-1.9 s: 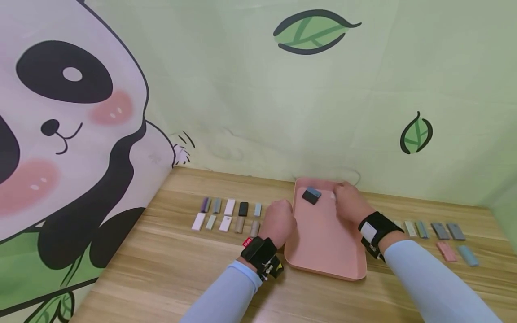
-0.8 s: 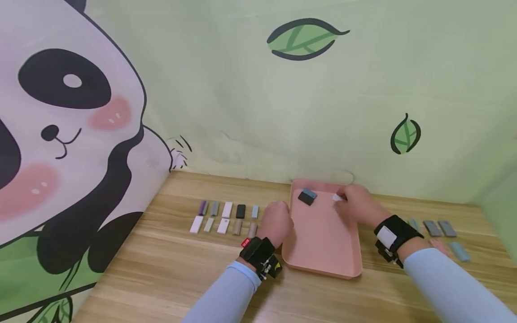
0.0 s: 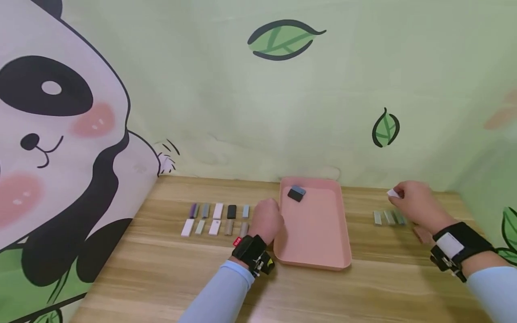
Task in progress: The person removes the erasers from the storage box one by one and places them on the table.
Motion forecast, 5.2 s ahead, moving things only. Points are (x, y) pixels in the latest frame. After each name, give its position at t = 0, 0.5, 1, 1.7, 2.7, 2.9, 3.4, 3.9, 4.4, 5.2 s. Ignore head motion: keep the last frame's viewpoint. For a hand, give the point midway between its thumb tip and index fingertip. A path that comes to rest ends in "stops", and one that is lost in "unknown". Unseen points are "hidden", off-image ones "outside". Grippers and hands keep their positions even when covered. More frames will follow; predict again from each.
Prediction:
white eraser: (393, 193) (406, 221) (402, 227) (404, 235) stops
black eraser: (295, 195) (295, 195) (295, 195) (295, 195) (295, 195) (289, 193) (292, 192) (303, 194) (336, 192) (391, 215)
right hand: (375, 195) (394, 222) (392, 228) (371, 214) (282, 188) (281, 187) (285, 190) (296, 195) (323, 193) (373, 213)

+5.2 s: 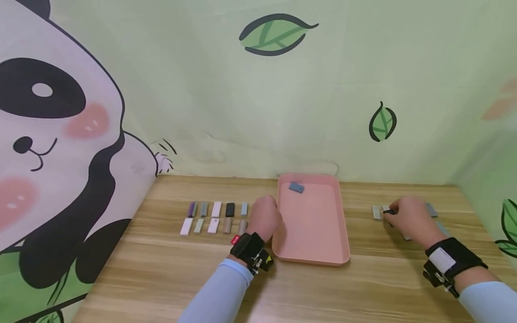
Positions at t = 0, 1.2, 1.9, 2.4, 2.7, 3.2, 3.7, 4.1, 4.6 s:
black eraser: (389, 212) (387, 223) (388, 226) stops
blue eraser: (296, 188) (296, 188) (296, 188) (296, 188) (296, 188) (291, 188) (293, 193) (295, 196) (307, 196)
right hand: (372, 209) (372, 219) (334, 191) (287, 187) (281, 185) (283, 189) (286, 192) (287, 196) (297, 194)

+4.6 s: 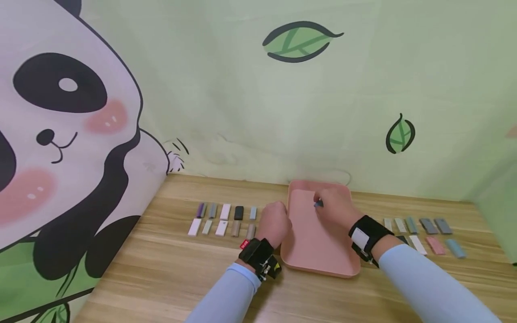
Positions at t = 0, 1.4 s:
blue eraser: (318, 204) (384, 232)
right hand: (308, 201) (371, 227)

